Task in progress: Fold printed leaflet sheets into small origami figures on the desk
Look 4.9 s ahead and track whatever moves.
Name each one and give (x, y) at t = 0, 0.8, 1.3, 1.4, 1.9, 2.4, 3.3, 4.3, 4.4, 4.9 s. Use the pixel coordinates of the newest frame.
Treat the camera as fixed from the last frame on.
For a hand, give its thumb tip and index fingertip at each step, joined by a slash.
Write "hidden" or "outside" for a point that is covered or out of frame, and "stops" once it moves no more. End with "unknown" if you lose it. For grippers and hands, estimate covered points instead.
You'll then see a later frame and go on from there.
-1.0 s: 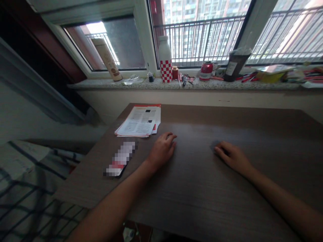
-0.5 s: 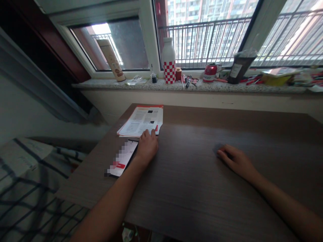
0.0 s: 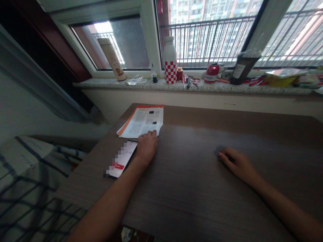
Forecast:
printed leaflet sheet with orange header: (145, 122) (146, 123) (146, 123) (147, 123) (153, 125) (172, 135) (195, 147) (198, 150) (198, 149) (197, 148)
left hand: (157, 139)/(156, 134) (160, 136)/(159, 134) (157, 133)/(155, 136) (158, 133)/(156, 136) (165, 137)/(164, 139) (184, 154)/(184, 153) (198, 188)/(197, 180) (186, 167)/(191, 152) (186, 169)/(191, 152) (187, 175)/(192, 154)
right hand: (219, 155)/(222, 160) (220, 154)/(223, 160) (219, 154)/(220, 159) (219, 154)/(220, 158) (219, 153)/(220, 158) (221, 152)/(222, 157) (212, 159)/(205, 146) (213, 159)/(206, 148) (214, 160)/(207, 149) (213, 171)/(205, 155)

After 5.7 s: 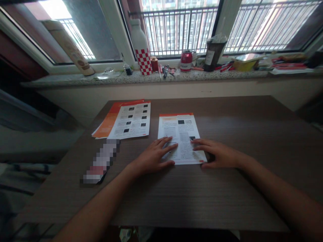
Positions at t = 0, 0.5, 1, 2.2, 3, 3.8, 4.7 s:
printed leaflet sheet with orange header: (179, 136) (178, 135) (180, 135) (188, 138) (186, 146) (187, 148) (186, 150)
left hand: (172, 164)/(177, 146) (170, 166)/(176, 149) (164, 147)/(168, 147) (167, 144)/(171, 134) (168, 150)/(175, 144) (169, 152)/(175, 142) (168, 146)/(169, 137)
right hand: (204, 168)/(193, 152) (204, 151)/(198, 151) (206, 152)/(201, 145) (206, 137)/(211, 143) (205, 146)/(195, 141) (200, 142)/(196, 135) (200, 142)/(198, 137)

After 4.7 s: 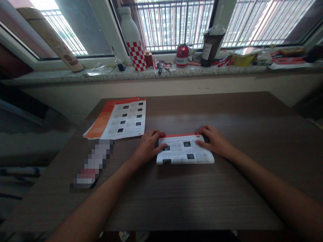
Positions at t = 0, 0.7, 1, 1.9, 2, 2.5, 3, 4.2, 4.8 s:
left hand: (165, 145)/(166, 135) (165, 142)/(165, 136) (165, 142)/(165, 136) (165, 142)/(164, 136) (165, 142)/(164, 136) (165, 141)/(163, 136) (165, 141)/(166, 135) (167, 147)/(174, 144) (177, 158)/(177, 144)

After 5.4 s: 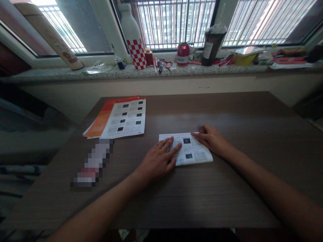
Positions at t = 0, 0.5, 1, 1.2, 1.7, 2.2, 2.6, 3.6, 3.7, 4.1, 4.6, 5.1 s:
printed leaflet sheet with orange header: (183, 149) (184, 148) (183, 148) (184, 148) (183, 148) (183, 149) (179, 147) (178, 145) (178, 145) (179, 145) (179, 145) (175, 140)
left hand: (176, 159)/(181, 144) (176, 160)/(182, 145) (177, 159)/(182, 143) (177, 159)/(183, 143) (177, 160)/(181, 145) (171, 162)/(177, 147) (174, 167)/(176, 147) (190, 165)/(194, 151) (190, 165)/(194, 153) (191, 166)/(195, 153) (189, 162)/(194, 151) (185, 156)/(187, 141)
right hand: (197, 139)/(191, 135) (198, 137)/(192, 134) (179, 153)/(178, 136) (181, 155)/(180, 138) (179, 159)/(179, 137) (178, 160)/(179, 137) (183, 154)/(176, 138) (195, 144)/(192, 141) (195, 144)/(194, 142) (194, 133)/(195, 134) (193, 121)/(194, 123) (188, 127)/(190, 128)

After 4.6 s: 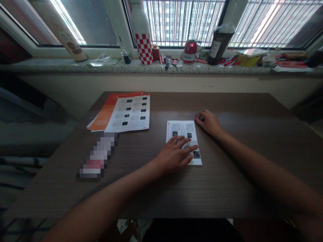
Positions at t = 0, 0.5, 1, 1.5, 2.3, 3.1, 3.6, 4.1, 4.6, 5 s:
printed leaflet sheet with orange header: (182, 141) (178, 136) (179, 136) (179, 136) (179, 136) (179, 137) (179, 134) (181, 137) (185, 138) (185, 141)
left hand: (193, 157)/(198, 147) (188, 152)/(191, 138) (188, 152)/(190, 139) (188, 152)/(190, 138) (189, 153)/(190, 138) (188, 153)/(190, 138) (188, 151)/(189, 136) (185, 146)/(188, 138) (179, 157)/(188, 146) (178, 157)/(187, 149)
right hand: (197, 119)/(197, 121) (191, 124)/(193, 125) (193, 132)/(194, 131) (196, 148)/(198, 146) (195, 141)/(197, 141) (190, 116)/(191, 117) (195, 124)/(195, 124) (199, 150)/(191, 139) (203, 154)/(195, 138) (205, 157)/(196, 141)

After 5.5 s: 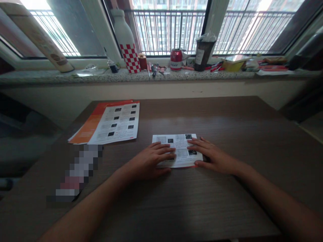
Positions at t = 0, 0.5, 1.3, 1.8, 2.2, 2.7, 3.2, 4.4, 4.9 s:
printed leaflet sheet with orange header: (176, 150) (176, 150) (174, 147) (173, 142) (175, 143) (174, 142) (175, 143) (178, 141) (178, 147)
left hand: (168, 170)/(179, 158) (168, 171)/(178, 158) (168, 165)/(176, 153) (170, 173)/(174, 150) (170, 170)/(174, 152) (166, 166)/(175, 155) (165, 156)/(171, 152) (165, 146)/(162, 136) (162, 152)/(175, 150)
right hand: (197, 164)/(187, 149) (196, 160)/(187, 149) (196, 167)/(187, 151) (196, 163)/(188, 152) (196, 165)/(188, 154) (197, 156)/(190, 156) (195, 154)/(191, 151) (194, 148)/(192, 141) (193, 154)/(186, 147)

